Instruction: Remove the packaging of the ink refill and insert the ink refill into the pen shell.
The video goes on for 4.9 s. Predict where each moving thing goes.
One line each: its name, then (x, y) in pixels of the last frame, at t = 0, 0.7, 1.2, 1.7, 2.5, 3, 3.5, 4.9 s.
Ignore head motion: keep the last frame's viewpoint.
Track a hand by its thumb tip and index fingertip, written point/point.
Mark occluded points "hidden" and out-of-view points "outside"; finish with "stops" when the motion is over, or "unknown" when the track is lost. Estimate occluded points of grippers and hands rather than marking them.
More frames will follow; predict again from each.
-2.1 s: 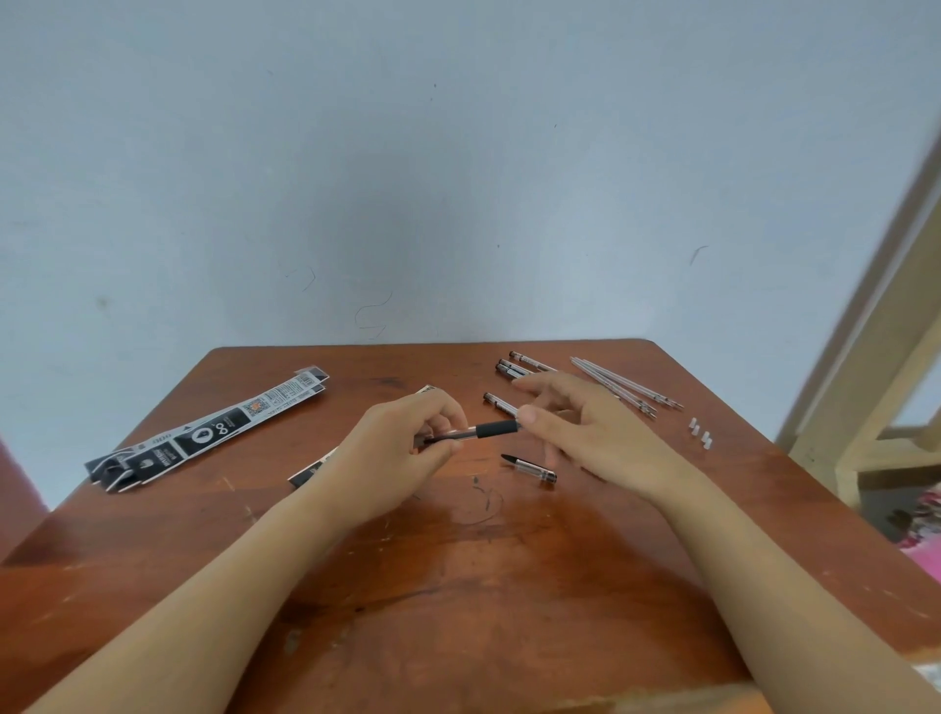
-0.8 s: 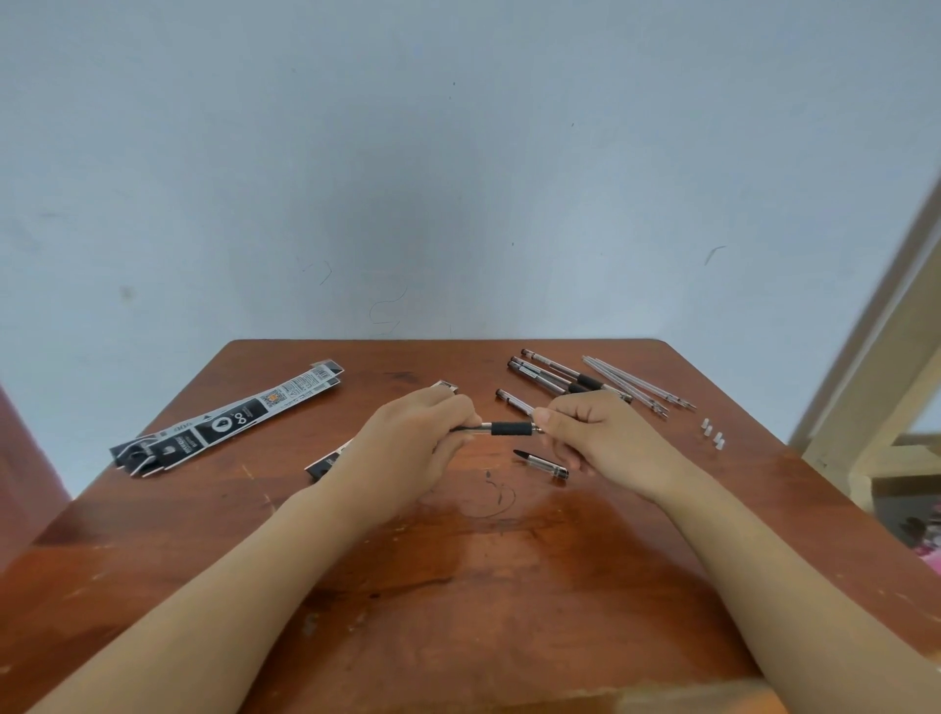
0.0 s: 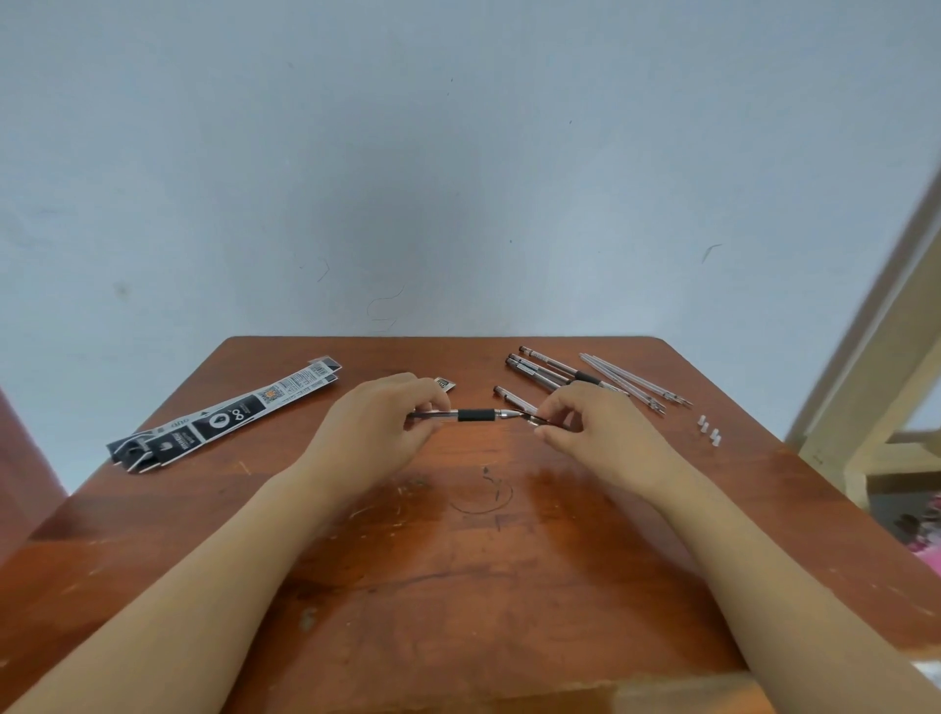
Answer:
clear gel pen with black grip: (445, 415) (459, 436) (459, 444) (464, 449) (475, 443) (475, 437) (554, 381) (538, 386)
clear pen cap with black clip: (540, 421) (528, 435) (525, 442) (522, 451) (525, 441) (531, 440) hidden hidden
left hand: (440, 416)/(451, 408) (448, 434)/(466, 431) (451, 448)/(468, 442) (452, 455)/(470, 450) (460, 452)/(477, 447) (462, 441)/(473, 435) (494, 463)/(491, 420) (494, 473)/(496, 433)
right hand: (529, 418)/(529, 414) (514, 436)/(502, 424) (509, 439)/(494, 435) (507, 446)/(490, 437) (511, 439)/(495, 434) (509, 431)/(495, 423) (600, 387)/(593, 399) (563, 421)/(559, 414)

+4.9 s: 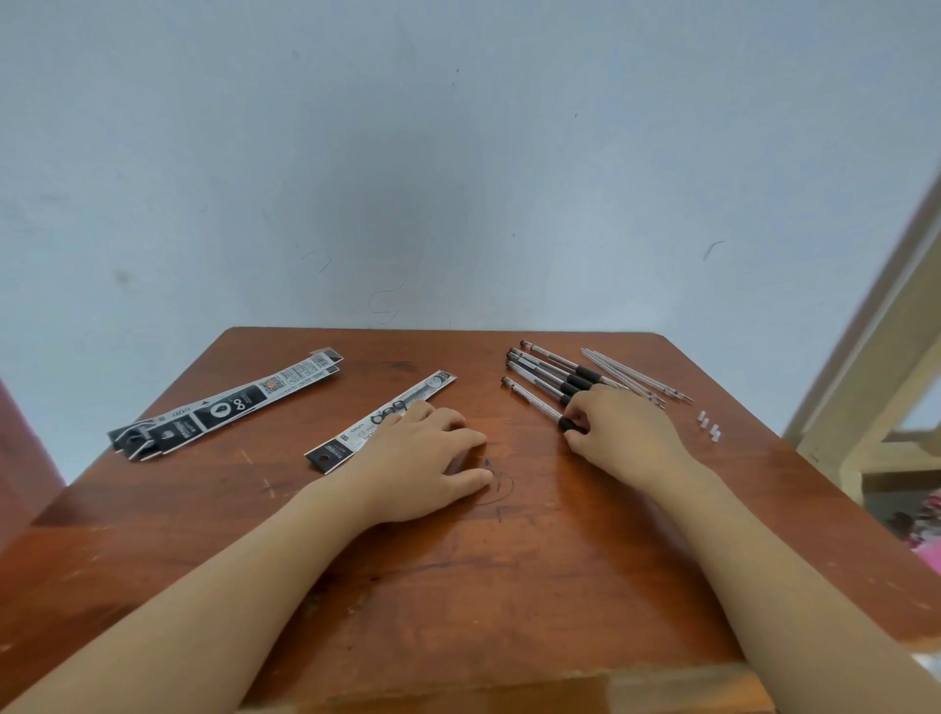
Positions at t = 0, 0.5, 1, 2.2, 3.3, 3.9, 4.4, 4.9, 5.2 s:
clear gel pen shell with black grip: (548, 411) (526, 389) (493, 417) (486, 416) (437, 410) (451, 418) (457, 409) (471, 417) (477, 418)
clear pen cap with black clip: hidden (576, 410) (554, 417) (549, 422) (548, 422) (538, 435) (545, 441) stops
metal pen nose cone: hidden hidden hidden hidden (494, 403) (511, 412) (520, 402) (528, 413) (529, 413)
left hand: (495, 465)/(497, 426) (482, 415)/(479, 379) (474, 416)/(485, 416) (459, 428)/(483, 412) (424, 408)/(442, 404) (445, 417)/(463, 411) (450, 408)/(472, 398) (467, 416)/(486, 407) (474, 413)/(489, 417)
right hand: (564, 414)/(560, 407) (556, 405)/(540, 394) (513, 416)/(498, 400) (506, 421)/(492, 427) (543, 418)/(519, 410) (523, 429)/(512, 410) (529, 374)/(540, 419) (518, 387)/(528, 433) (514, 403)/(517, 421)

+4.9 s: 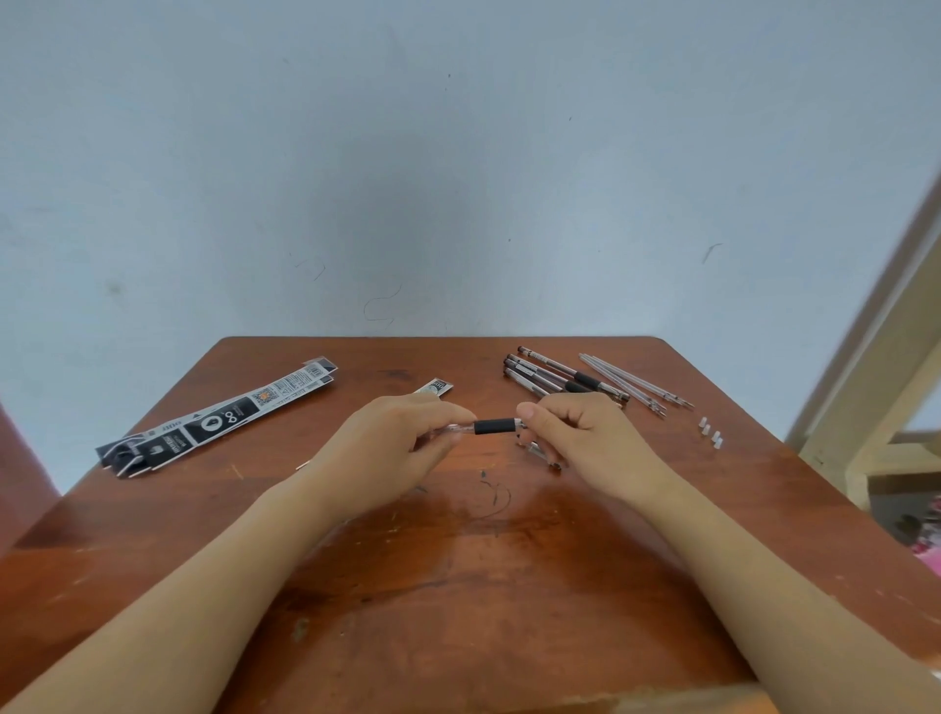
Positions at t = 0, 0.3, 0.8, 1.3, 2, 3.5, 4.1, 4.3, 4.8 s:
clear gel pen shell with black grip: (466, 428) (472, 430) (468, 427) (467, 425) (447, 410) (411, 392) (468, 454) (468, 477) (475, 484)
metal pen nose cone: (523, 424) (525, 424) (527, 421) (531, 418) hidden (527, 475) stops
empty clear ink refill: hidden hidden hidden hidden (511, 397) (498, 401) (640, 359) (620, 372) (621, 374)
left hand: (462, 428)/(482, 418) (468, 425)/(485, 428) (460, 426)/(483, 419) (457, 423)/(481, 418) (443, 405)/(458, 394) (402, 386)/(415, 379) (466, 447)/(483, 444) (469, 470)/(495, 466) (473, 478)/(506, 467)
right hand: (514, 397)/(524, 444) (510, 413)/(513, 432) (518, 396)/(536, 442) (518, 392)/(533, 440) (533, 422)/(518, 418) (538, 401)/(532, 406) (679, 374)/(670, 377) (668, 391)/(659, 394) (662, 401)/(657, 402)

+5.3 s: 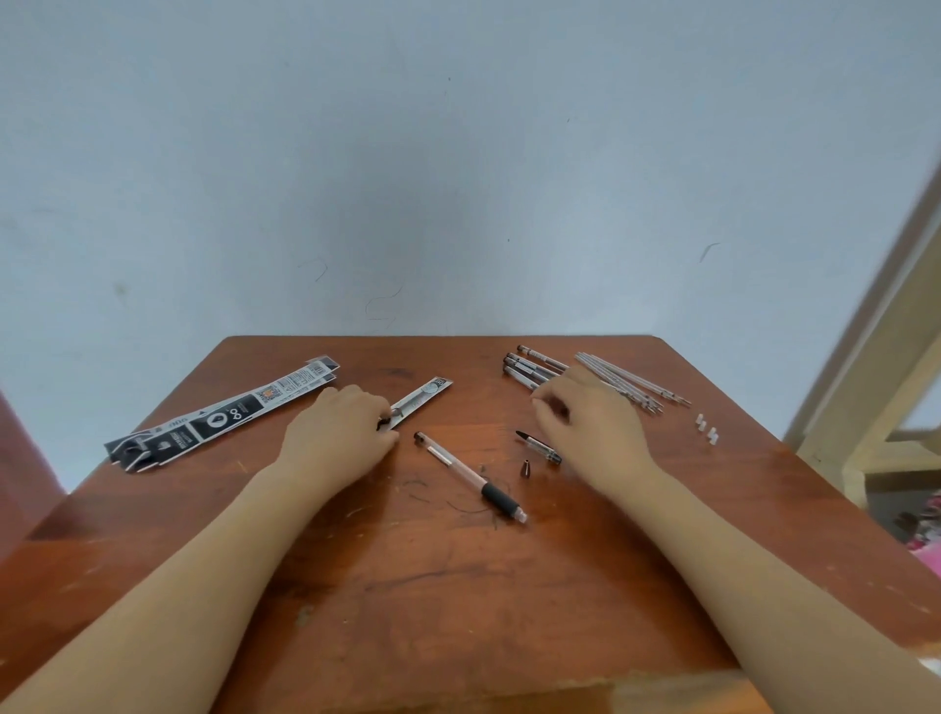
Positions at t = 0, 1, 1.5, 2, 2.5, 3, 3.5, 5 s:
black and white refill wrapper: (403, 408) (449, 392) (453, 392) (441, 388) (440, 388) (435, 388) (426, 389) (235, 419)
left hand: (396, 419)/(394, 406) (418, 386)/(428, 385) (442, 409)/(450, 381) (427, 389)/(435, 381) (427, 388)/(434, 381) (421, 391)/(430, 383) (411, 388)/(423, 378) (365, 364)/(367, 329)
right hand: (539, 392)/(529, 399) (511, 381)/(534, 325) (526, 382)/(529, 353) (559, 364)/(559, 350) (577, 362)/(560, 365) (538, 382)/(526, 364) (515, 406)/(529, 405) (534, 386)/(548, 396)

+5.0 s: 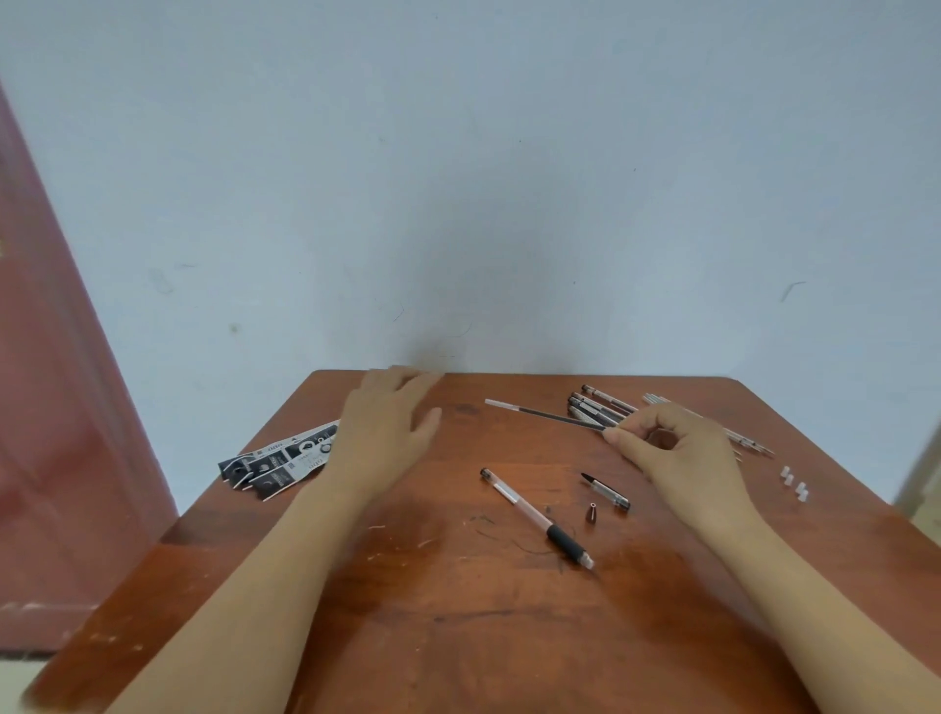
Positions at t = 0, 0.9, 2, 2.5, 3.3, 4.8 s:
clear gel pen shell with black grip: (537, 518) (537, 518) (537, 518) (537, 518) (537, 518) (537, 470)
black ink refill: (550, 415) (549, 445) (520, 430) (528, 436) (560, 449) (694, 423)
left hand: (439, 403)/(440, 369) (510, 449)/(531, 429) (485, 429)/(503, 430) (494, 433)/(511, 430) (542, 458)/(539, 464) (526, 470)/(545, 480)
right hand: (601, 430)/(615, 441) (584, 436)/(585, 446) (796, 460)/(761, 451) (804, 478)/(778, 475) (581, 442)/(569, 419) (762, 364)/(738, 389)

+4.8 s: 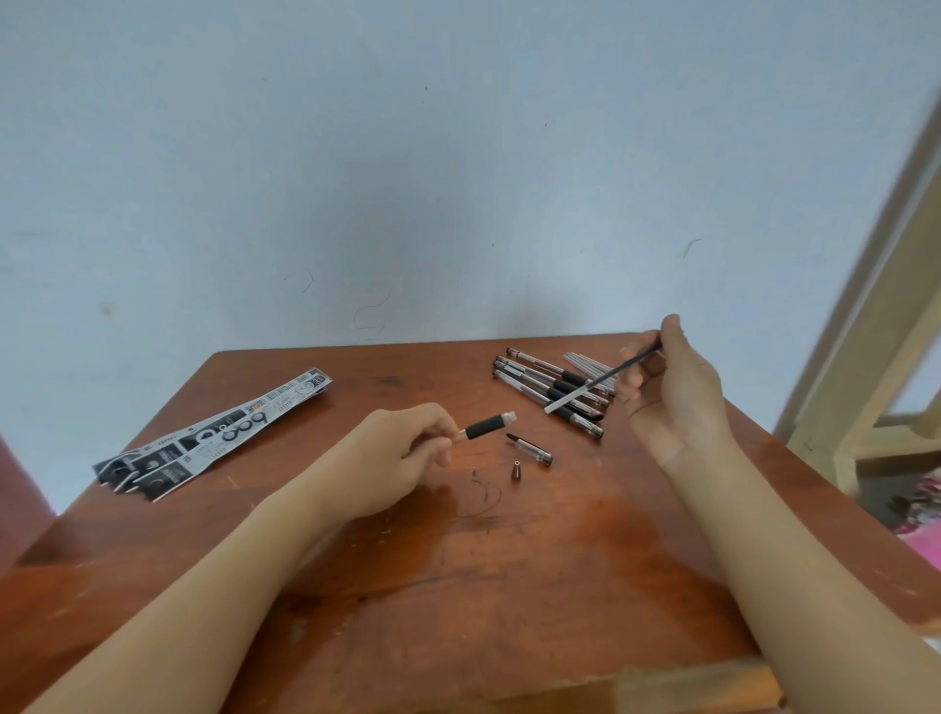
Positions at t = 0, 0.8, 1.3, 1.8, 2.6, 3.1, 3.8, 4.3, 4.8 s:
clear gel pen shell with black grip: (459, 434) (463, 432) (457, 419) (441, 399) (436, 401) (439, 400) (449, 411) (458, 429) (455, 422)
metal pen nose cone: (516, 471) (516, 471) (516, 471) (516, 471) (515, 466) (543, 380) (521, 400) (517, 427) (521, 415)
black ink refill: (607, 374) (583, 374) (527, 387) (494, 376) (492, 382) (497, 381) (507, 400) hidden hidden
left hand: (449, 436)/(468, 444) (452, 433)/(473, 442) (450, 420)/(466, 425) (432, 404)/(448, 404) (434, 406)/(441, 397) (437, 407)/(444, 398) (443, 417)/(452, 407) (448, 433)/(459, 426) (448, 426)/(457, 418)
right hand: (665, 313)/(644, 338) (645, 314)/(620, 337) (555, 348)/(541, 369) (498, 430)/(503, 431) (504, 459)/(480, 456) (536, 389)/(538, 373) (517, 399)/(514, 394) (507, 404)/(494, 402) (500, 416)/(506, 415)

